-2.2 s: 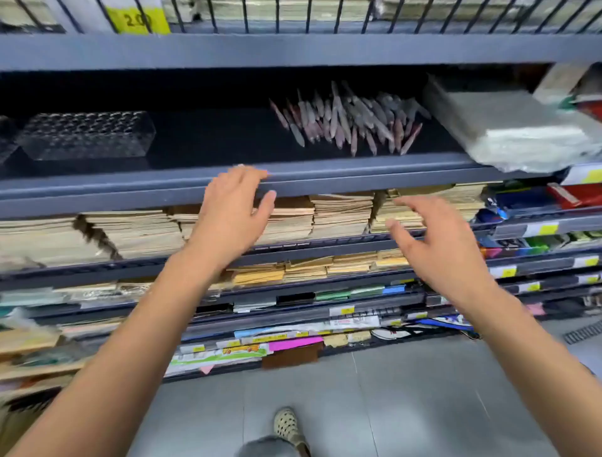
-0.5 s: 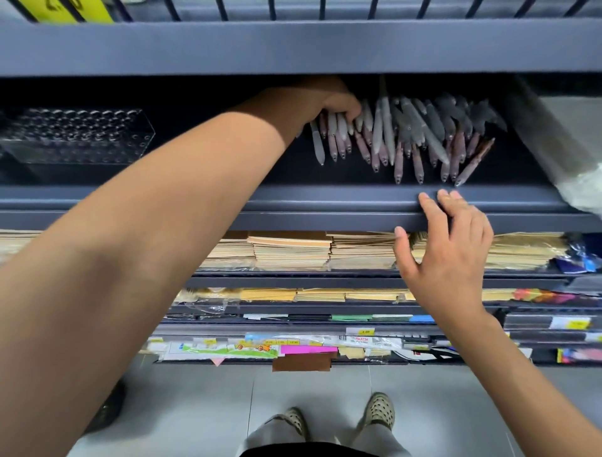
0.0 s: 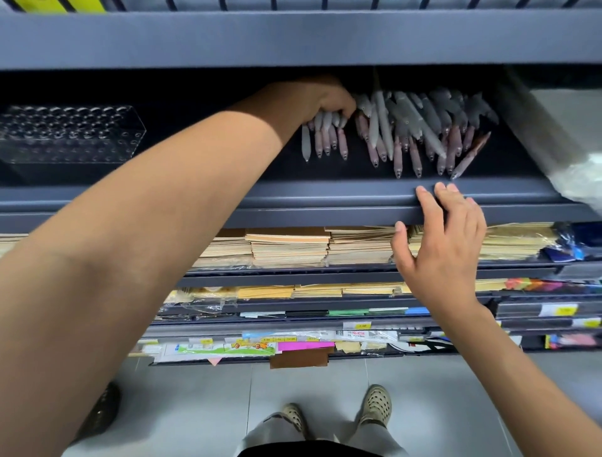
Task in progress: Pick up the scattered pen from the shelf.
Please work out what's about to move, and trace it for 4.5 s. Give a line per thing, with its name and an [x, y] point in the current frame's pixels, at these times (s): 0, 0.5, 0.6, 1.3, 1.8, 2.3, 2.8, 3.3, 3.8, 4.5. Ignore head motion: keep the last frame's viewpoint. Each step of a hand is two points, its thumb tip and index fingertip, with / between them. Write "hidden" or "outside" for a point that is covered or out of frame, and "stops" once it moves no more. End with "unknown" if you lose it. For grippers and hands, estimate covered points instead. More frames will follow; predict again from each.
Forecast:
bunch of grey and pink pens: hidden [296, 126] [285, 127] [275, 130] [258, 142] [258, 145] [266, 144] [274, 142] [294, 139] [273, 135]
right hand: [407, 219]/[429, 189] [407, 220]/[429, 189] [408, 221]/[430, 189] [384, 187]/[395, 156] [297, 156]/[301, 137] [286, 143]/[316, 119] [299, 122]/[304, 120] [308, 129]/[319, 126] [343, 126]/[328, 114] [356, 140]/[354, 127]

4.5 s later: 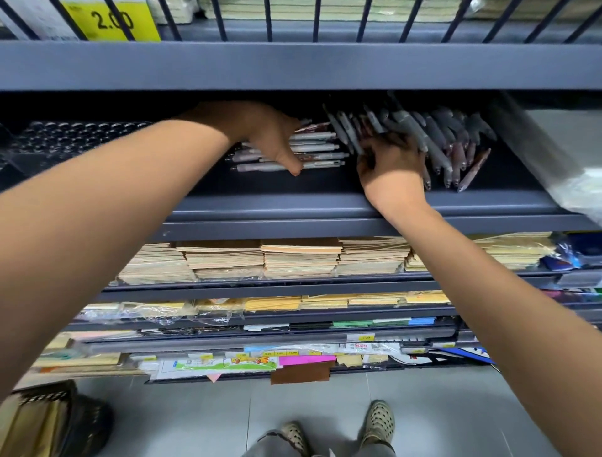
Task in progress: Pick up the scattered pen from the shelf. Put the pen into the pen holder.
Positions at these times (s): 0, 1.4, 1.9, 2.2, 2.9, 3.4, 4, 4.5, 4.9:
bunch of grey and pink pens: [290, 151] [254, 147] [240, 163] [216, 201] outside outside outside outside outside
grey pen: hidden hidden [336, 125] [326, 156] [98, 256] outside outside outside outside
left hand: [299, 171]/[298, 123] [256, 169]/[242, 158] [257, 171]/[238, 165] [245, 219]/[233, 208] outside outside outside outside outside
right hand: [367, 155]/[363, 143] [331, 133]/[346, 130] [353, 135]/[363, 159] [351, 182]/[349, 189] [116, 310]/[111, 289] outside outside outside outside

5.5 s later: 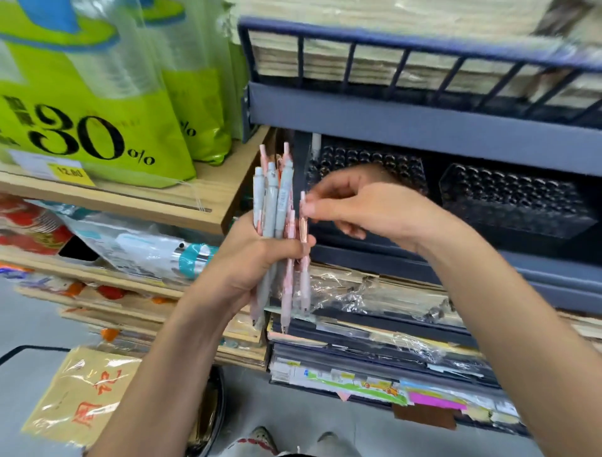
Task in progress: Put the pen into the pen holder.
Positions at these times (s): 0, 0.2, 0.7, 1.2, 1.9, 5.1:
bunch of grey and pink pens: [277, 236] [308, 233] [400, 257] [420, 268] [412, 280] [416, 306]
pink pen with rose-gold clip: [305, 253] [334, 250] [427, 206] [491, 158] [478, 162] [470, 160]
pink pen: [288, 273] [316, 270] [392, 293] [410, 295] [404, 304] hidden
left hand: [311, 251]/[310, 228] [342, 248]/[337, 230] [439, 274]/[426, 261] [465, 274]/[437, 254] [459, 283]/[429, 265] [457, 306]/[433, 291]
right hand: [303, 210]/[310, 211] [330, 207]/[333, 206] [434, 226]/[431, 220] [517, 146]/[517, 161] [521, 141]/[505, 151] [492, 171]/[492, 188]

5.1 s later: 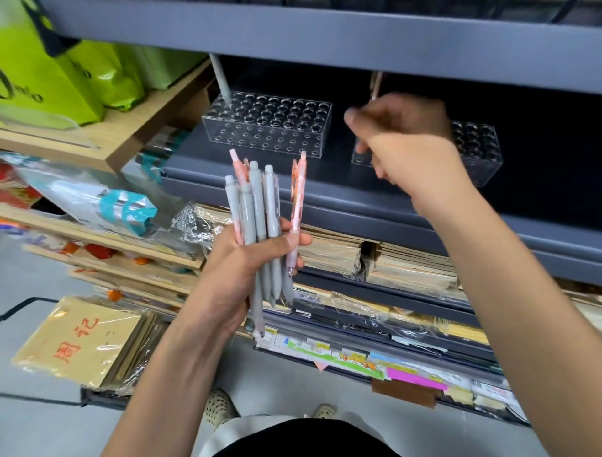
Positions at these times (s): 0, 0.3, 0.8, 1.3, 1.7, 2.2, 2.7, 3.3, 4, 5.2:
bunch of grey and pink pens: [263, 240] [269, 247] [265, 225] [219, 205] [209, 199] [188, 198] [163, 206] [122, 209] [88, 198] [124, 214]
pink pen with orange clip: [297, 209] [315, 206] [401, 106] [370, 114] stops
grey pen: hidden hidden [287, 227] [248, 210] [240, 210] [222, 212] [223, 160] [212, 83] [212, 89] [212, 89]
grey pen: hidden hidden hidden [240, 203] [236, 200] [222, 201] [198, 206] [162, 212] [141, 201] [226, 92]
left hand: [301, 241]/[292, 230] [307, 248]/[304, 235] [298, 216]/[292, 216] [252, 199]/[260, 195] [239, 200]/[241, 193] [220, 201]/[227, 194] [193, 200]/[191, 197] [148, 192]/[154, 197] [120, 188]/[124, 188] [149, 192]/[149, 198]
right hand: [350, 102]/[355, 122] [320, 177]/[318, 187] [433, 101]/[427, 104] [386, 66]/[399, 60] [382, 65]/[390, 82] [226, 158]/[228, 161] [232, 111]/[236, 116] [234, 73]/[226, 75] [212, 59]/[225, 70] [239, 68]/[236, 70]

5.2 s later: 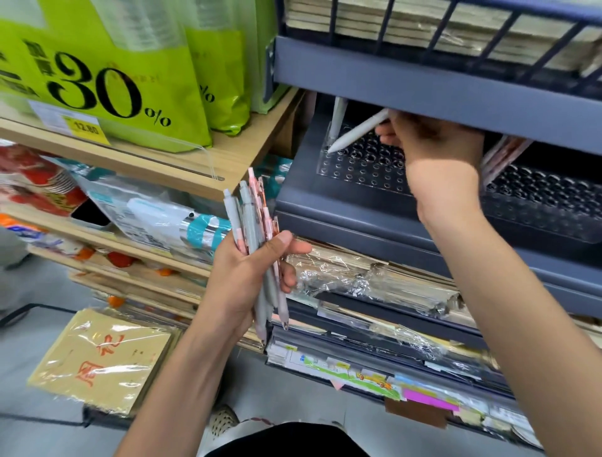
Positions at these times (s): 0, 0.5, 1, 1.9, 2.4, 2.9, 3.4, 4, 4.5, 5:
bunch of grey and pink pens: [258, 254] [228, 256] [231, 254] [304, 266] [392, 279] [420, 290] [389, 284] [352, 275] [326, 273] [293, 257]
grey pen: [359, 131] [351, 126] [343, 122] [335, 130] stops
pink pen: [261, 217] [235, 216] [240, 215] [327, 234] [442, 223] [550, 177] [495, 172] [507, 178] [509, 173] [509, 173]
grey pen: hidden hidden hidden hidden [398, 270] [427, 278] [398, 276] [362, 268] [337, 262] [312, 246]
left hand: [290, 234]/[279, 237] [261, 239]/[255, 242] [264, 239]/[256, 238] [345, 269]/[331, 264] [434, 275]/[424, 267] [463, 282]/[440, 278] [428, 282]/[427, 282] [394, 276]/[395, 275] [369, 281]/[358, 275] [337, 258]/[339, 250]

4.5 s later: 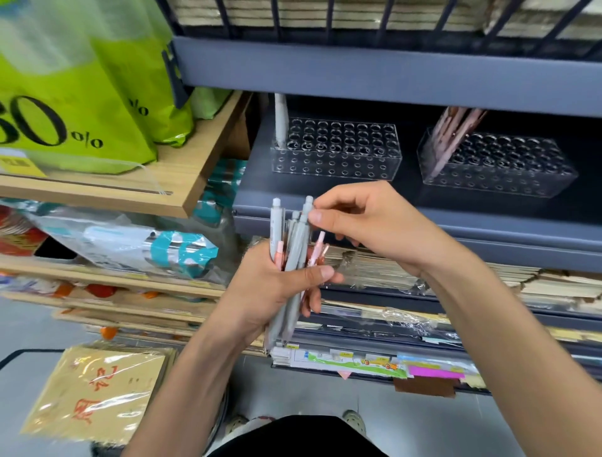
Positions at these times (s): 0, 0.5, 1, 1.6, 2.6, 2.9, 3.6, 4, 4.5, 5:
bunch of grey and pink pens: [288, 271] [251, 262] [241, 262] [246, 268] [243, 273] [247, 275] [247, 274] [249, 274] [254, 279] [260, 285]
grey pen: [297, 259] [268, 247] [252, 241] [296, 148] [308, 152] [297, 119] [273, 127] [273, 132] [275, 134] [273, 141]
left hand: [332, 272]/[321, 268] [295, 255]/[295, 247] [280, 254]/[276, 249] [284, 261]/[284, 254] [276, 263]/[277, 255] [282, 264]/[279, 255] [282, 262]/[277, 256] [284, 264]/[279, 257] [292, 268]/[284, 263] [303, 269]/[303, 269]
right hand: [310, 218]/[307, 221] [281, 194]/[275, 199] [265, 209]/[258, 208] [319, 127]/[322, 122] [320, 122]/[322, 126] [332, 106]/[334, 100] [265, 82]/[286, 87] [267, 96]/[279, 107] [275, 130]/[279, 126] [302, 167]/[299, 176]

